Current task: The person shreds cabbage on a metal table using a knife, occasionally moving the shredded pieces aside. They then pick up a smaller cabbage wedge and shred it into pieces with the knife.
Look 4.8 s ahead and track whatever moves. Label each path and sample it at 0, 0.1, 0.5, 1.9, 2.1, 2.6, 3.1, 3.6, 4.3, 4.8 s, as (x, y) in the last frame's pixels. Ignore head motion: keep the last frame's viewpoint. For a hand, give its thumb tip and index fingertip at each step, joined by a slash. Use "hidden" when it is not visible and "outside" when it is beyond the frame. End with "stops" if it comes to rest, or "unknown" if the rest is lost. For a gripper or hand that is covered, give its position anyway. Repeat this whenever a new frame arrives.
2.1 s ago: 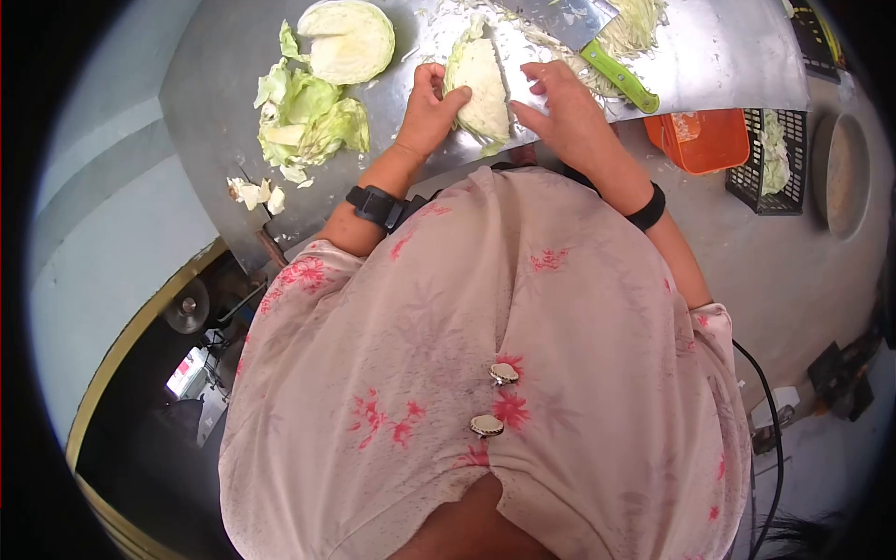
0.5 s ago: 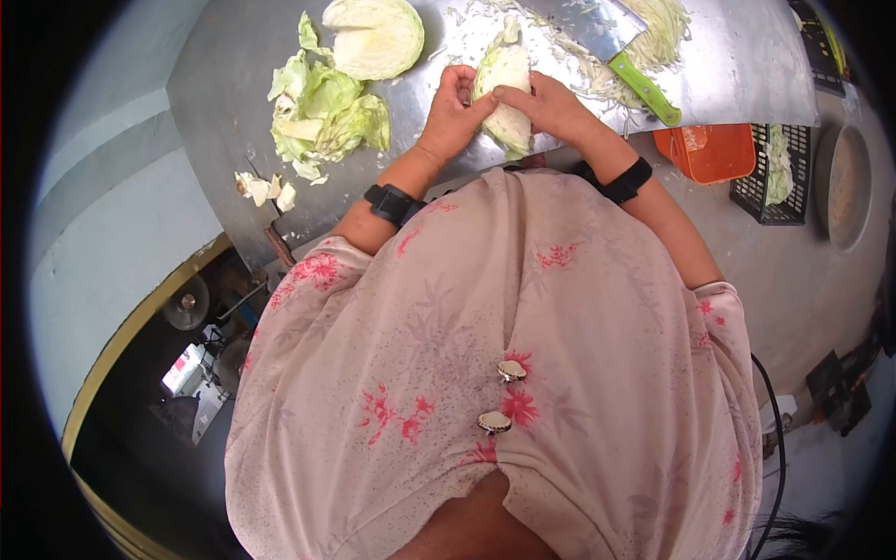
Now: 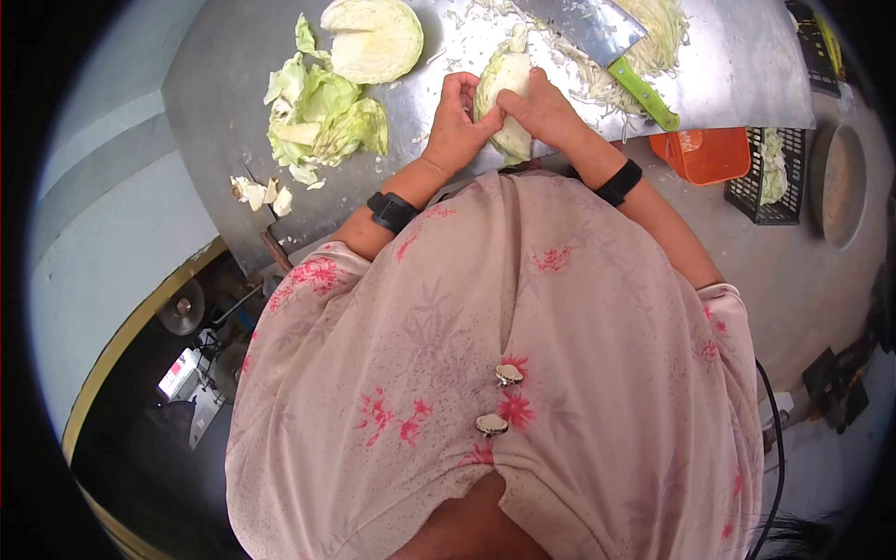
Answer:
left hand: (505, 110)/(480, 83) (505, 112)/(482, 86) (500, 111)/(478, 84) (502, 107)/(478, 87) (500, 103)/(480, 89) (492, 96)/(476, 87) (498, 107)/(479, 85) (494, 107)/(481, 86) (490, 101)/(476, 83) (490, 100)/(478, 84)
right hand: (496, 96)/(529, 87) (495, 98)/(532, 85) (500, 87)/(519, 84) (505, 81)/(507, 86) (506, 78)/(505, 86) (509, 78)/(506, 88) (496, 100)/(506, 92) (500, 101)/(512, 90) (487, 116)/(504, 89) (492, 108)/(510, 82)

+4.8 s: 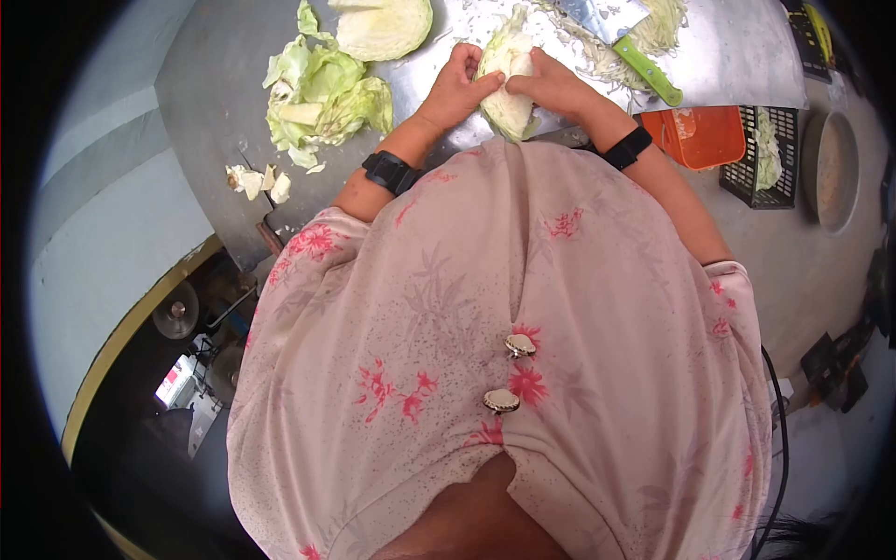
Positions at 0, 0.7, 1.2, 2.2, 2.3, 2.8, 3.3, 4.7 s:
green cabbage wedge: (507, 77) (506, 77) (506, 78) (506, 76) (505, 76) (500, 77) (474, 78) (448, 73)
small white cabbage piece: hidden hidden hidden hidden hidden (526, 94) (542, 95) (537, 65)
left hand: (499, 76)/(486, 60) (502, 79)/(486, 60) (503, 80)/(486, 61) (498, 81)/(486, 63) (498, 80)/(485, 61) (493, 84)/(486, 61) (465, 74)/(468, 51) (548, 85)/(534, 25)
right hand: (500, 83)/(516, 61) (502, 89)/(517, 62) (503, 77)/(520, 65) (511, 80)/(512, 64) (510, 85)/(511, 66) (517, 93)/(502, 70) (553, 97)/(510, 72) (537, 61)/(528, 27)

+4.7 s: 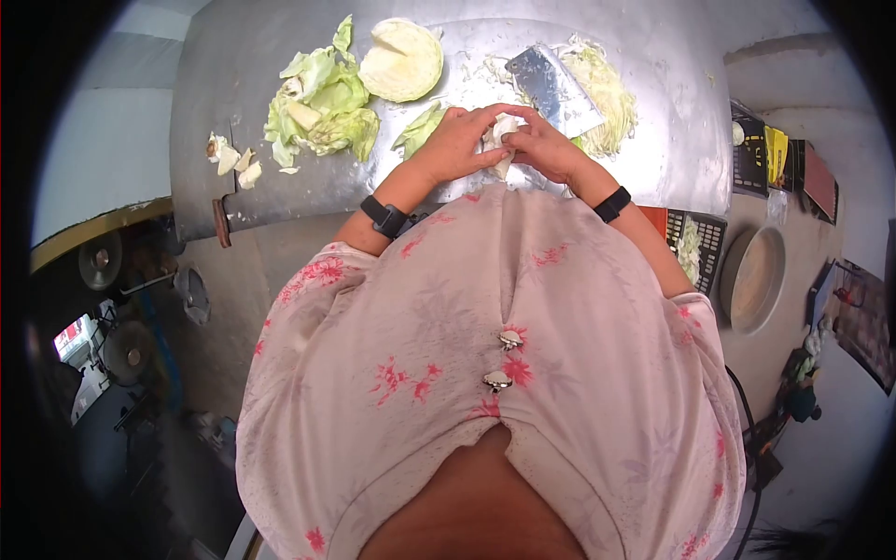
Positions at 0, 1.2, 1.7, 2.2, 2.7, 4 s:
small white cabbage piece: (503, 143) (508, 147) (504, 143) (515, 145) (528, 147) hidden
green-handled cleaver: (559, 101) (562, 105) (563, 111) (556, 133) (575, 114) (543, 122)
left hand: (505, 160)/(512, 112) (514, 159)/(515, 122) (505, 162)/(511, 118) (506, 160)/(508, 122) (523, 157)/(528, 129) (535, 150)/(540, 144)
right hand: (504, 140)/(506, 112) (584, 157)/(592, 136) (577, 169)/(583, 153) (569, 191)/(574, 174) (593, 171)/(602, 158) (556, 193)/(564, 176)

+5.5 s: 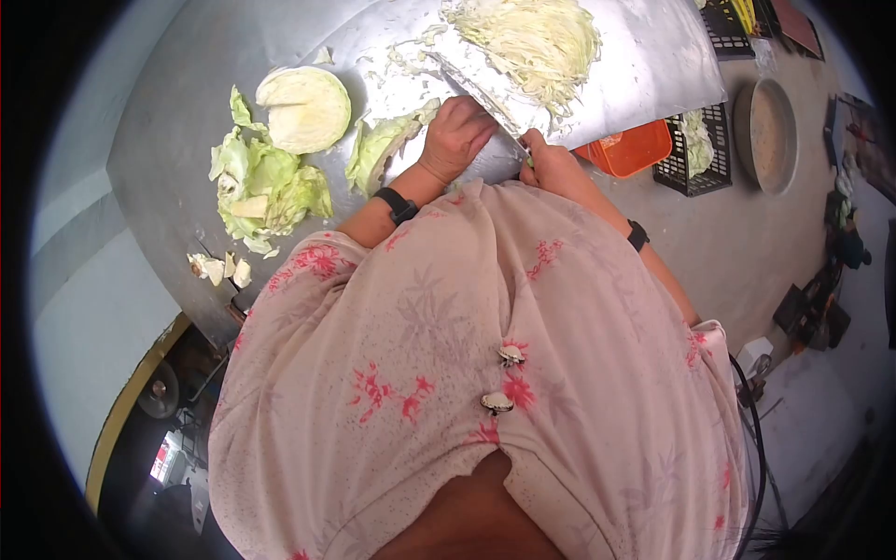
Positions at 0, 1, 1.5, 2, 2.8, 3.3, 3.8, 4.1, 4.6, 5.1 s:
right hand: (527, 169)/(530, 153) (525, 163)/(531, 146) (529, 178)/(530, 159) (527, 170)/(531, 155) (521, 161)/(524, 143) (528, 175)/(532, 159) (524, 162)/(527, 148) (510, 148)/(515, 134) (520, 165)/(524, 152) (522, 173)/(528, 161)

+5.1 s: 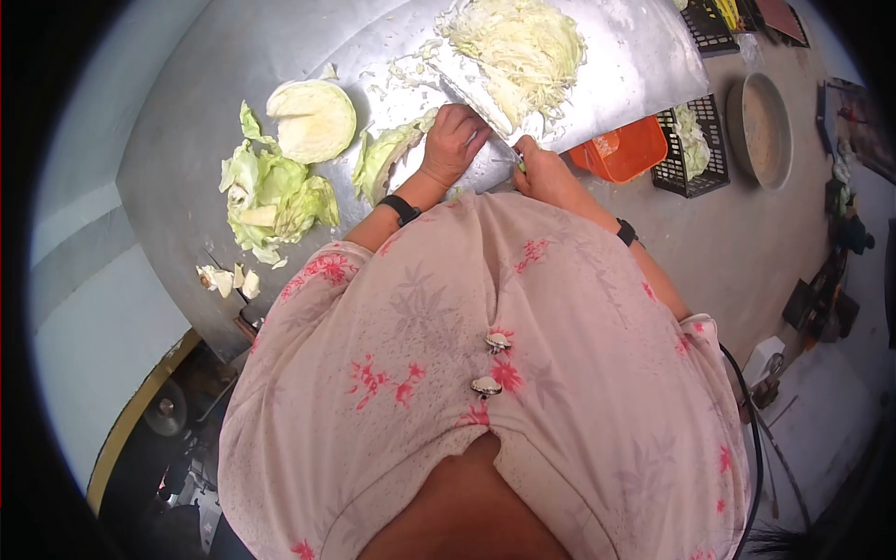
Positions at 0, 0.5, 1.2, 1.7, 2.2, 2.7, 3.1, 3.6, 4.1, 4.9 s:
right hand: (519, 171)/(524, 160) (519, 168)/(524, 155) (514, 162)/(518, 148) (522, 174)/(526, 162) (520, 173)/(523, 158) (515, 170)/(519, 156) (507, 158)/(512, 145) (517, 165)/(525, 153) (517, 173)/(524, 162) (513, 167)/(518, 154)

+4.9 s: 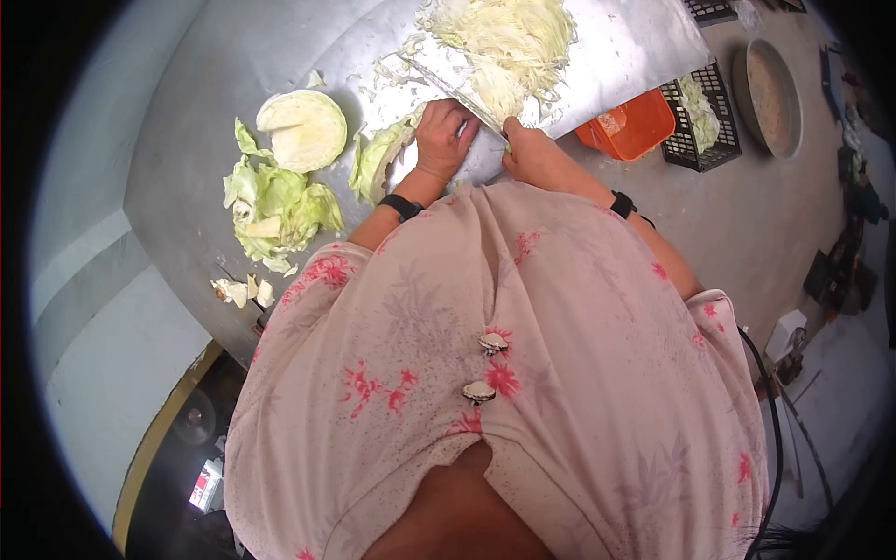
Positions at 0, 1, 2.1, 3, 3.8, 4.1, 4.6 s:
green-handled cleaver: (459, 98) (464, 96) (465, 103) (465, 105) (459, 100) (458, 101) (473, 78)
right hand: (510, 156)/(514, 142) (511, 154)/(515, 142) (513, 162)/(518, 149) (510, 159)/(515, 148) (509, 158)/(513, 145) (503, 154)/(510, 141) (502, 138)/(509, 125)

